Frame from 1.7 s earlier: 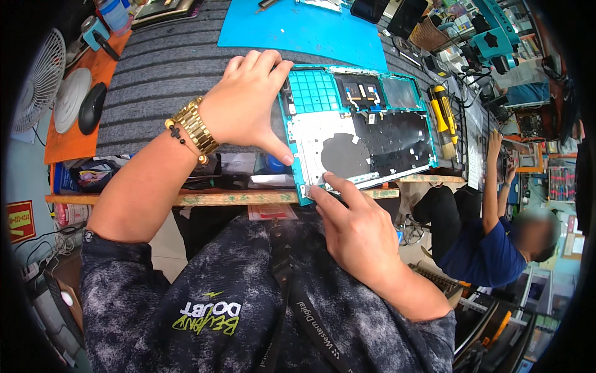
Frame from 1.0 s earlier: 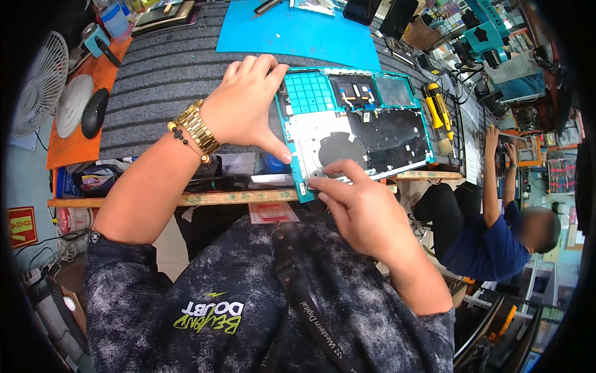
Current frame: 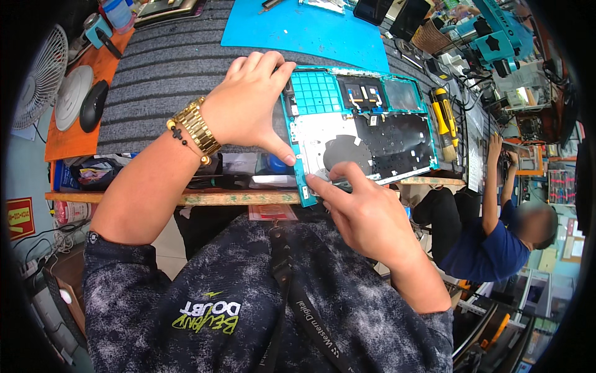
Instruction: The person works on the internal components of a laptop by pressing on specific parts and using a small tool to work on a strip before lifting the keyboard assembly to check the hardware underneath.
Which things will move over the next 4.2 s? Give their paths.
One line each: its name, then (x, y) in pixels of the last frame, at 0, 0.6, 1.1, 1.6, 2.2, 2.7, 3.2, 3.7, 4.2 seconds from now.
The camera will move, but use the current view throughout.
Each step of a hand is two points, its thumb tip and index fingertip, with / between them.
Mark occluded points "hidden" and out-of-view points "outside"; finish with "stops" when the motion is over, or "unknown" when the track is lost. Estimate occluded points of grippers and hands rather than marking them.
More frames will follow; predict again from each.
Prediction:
small thin metal hand tool: hidden hidden hidden hidden hidden (340, 33) (340, 34) (341, 32) (393, 52)
left hand: (287, 163)/(293, 64) (288, 164)/(292, 64) (286, 164)/(288, 64) (285, 158)/(285, 67) (287, 157)/(288, 66) (285, 155)/(288, 66) (286, 156)/(286, 68) (286, 148)/(286, 67) (289, 114)/(286, 63)
right hand: (335, 206)/(318, 185) (350, 177)/(336, 156) (366, 140)/(355, 119) (368, 67)/(357, 57) (351, 48)/(350, 45) (344, 47)/(343, 45) (346, 51)/(345, 48) (343, 47)/(346, 39) (387, 65)/(397, 50)

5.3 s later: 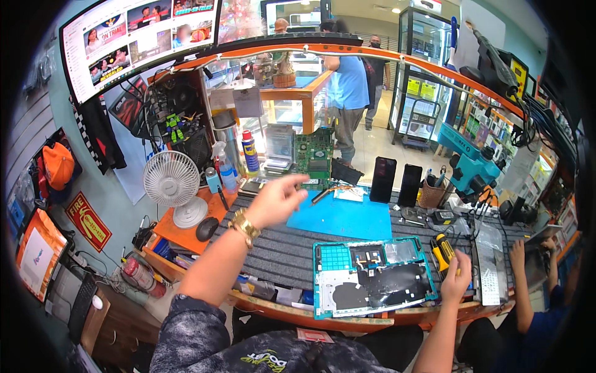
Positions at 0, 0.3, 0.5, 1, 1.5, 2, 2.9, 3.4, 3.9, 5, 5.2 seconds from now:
teal laptop keyboard top case: (372, 278) (372, 278) (372, 278) (372, 278) (372, 278) (372, 278) (372, 280) (360, 271) (361, 251) (364, 199) (363, 199)
small thin metal hand tool: (425, 253) (434, 261) (437, 262) (434, 263) (433, 260) (433, 261) hidden hidden hidden hidden hidden
left hand: (306, 195)/(306, 180) (309, 238)/(311, 231) (312, 242)/(314, 237) (309, 232)/(308, 214) (305, 139)/(289, 127) (315, 191)/(313, 171) (313, 304)/(328, 285) (294, 281)/(304, 272) (289, 248)/(294, 239) (309, 208)/(308, 192) (308, 207)/(308, 191)
right hand: (456, 261)/(458, 253) (442, 273)/(445, 266) (440, 275)/(445, 268) (438, 274)/(441, 269) (435, 275)/(440, 269) (434, 274)/(439, 269) (437, 273)/(439, 272) (438, 274)/(433, 275) (463, 266)/(446, 249) (422, 196)/(418, 194) (418, 197)/(416, 193)

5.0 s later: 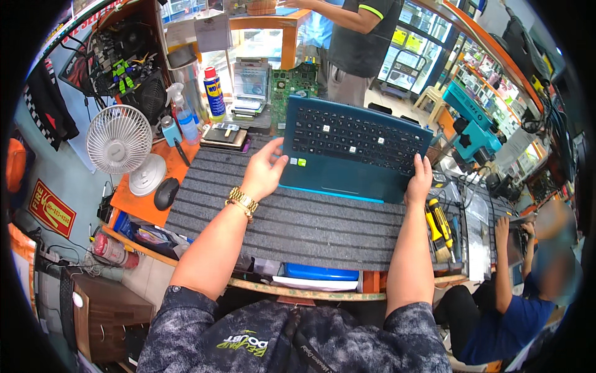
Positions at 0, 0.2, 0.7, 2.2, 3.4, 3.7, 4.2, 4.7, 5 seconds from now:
left hand: (287, 159)/(286, 140) (286, 157)/(285, 138) (284, 159)/(283, 140) (284, 160)/(283, 139) (302, 168)/(282, 143) (299, 156)/(281, 143) (312, 148)/(280, 141) (315, 158)/(280, 143) (316, 159)/(280, 141)
right hand: (420, 154)/(414, 151) (415, 154)/(411, 149) (407, 155)/(405, 153) (406, 159)/(406, 155) (402, 159)/(405, 157) (401, 159)/(404, 157) (406, 157)/(404, 157) (400, 159)/(403, 156) (399, 160)/(403, 156)

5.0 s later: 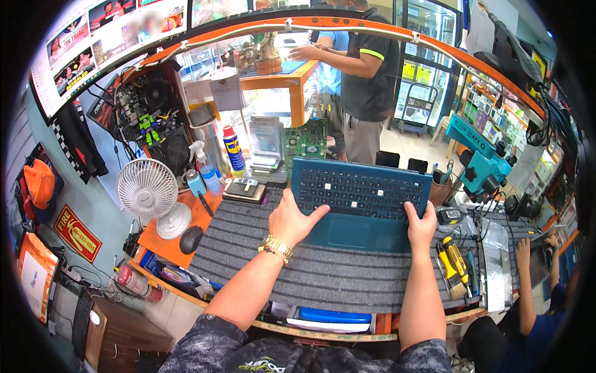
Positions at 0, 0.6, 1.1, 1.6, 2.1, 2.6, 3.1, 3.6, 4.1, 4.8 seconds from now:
teal laptop keyboard top case: (358, 205) (358, 205) (356, 206) (357, 206) (357, 208) (359, 213) (359, 257) (344, 292) (345, 296) (345, 291)
left hand: (327, 211)/(294, 196) (328, 212)/(294, 194) (327, 213)/(294, 193) (326, 214)/(293, 194) (316, 215)/(289, 194) (296, 216)/(297, 199) (291, 257)/(292, 240) (279, 305)/(281, 275) (288, 337)/(281, 289) (287, 336)/(279, 283)
right hand: (407, 204)/(412, 200) (408, 203)/(411, 201) (409, 202)/(412, 202) (408, 203)/(411, 201) (424, 201)/(418, 206) (430, 211)/(420, 210) (428, 276)/(425, 256) (411, 316)/(417, 294) (407, 324)/(415, 295) (427, 309)/(429, 286)

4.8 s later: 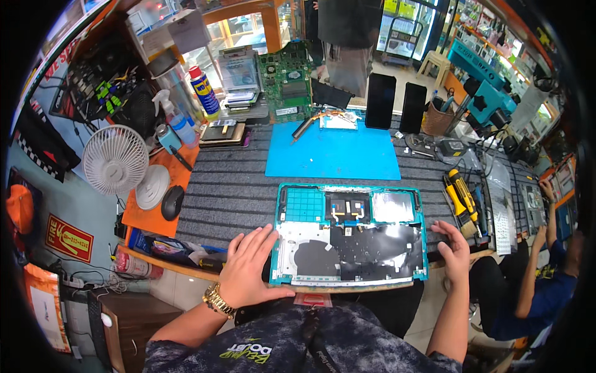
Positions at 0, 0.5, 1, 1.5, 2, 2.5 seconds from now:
left hand: (294, 296)/(275, 235) (294, 302)/(268, 237) (289, 298)/(264, 237) (292, 290)/(258, 245) (222, 320)/(211, 311) (147, 327)/(148, 329)
right hand: (438, 250)/(437, 224) (426, 254)/(434, 229) (413, 261)/(423, 232) (417, 257)/(423, 231) (434, 248)/(435, 230) (350, 323)/(356, 310)

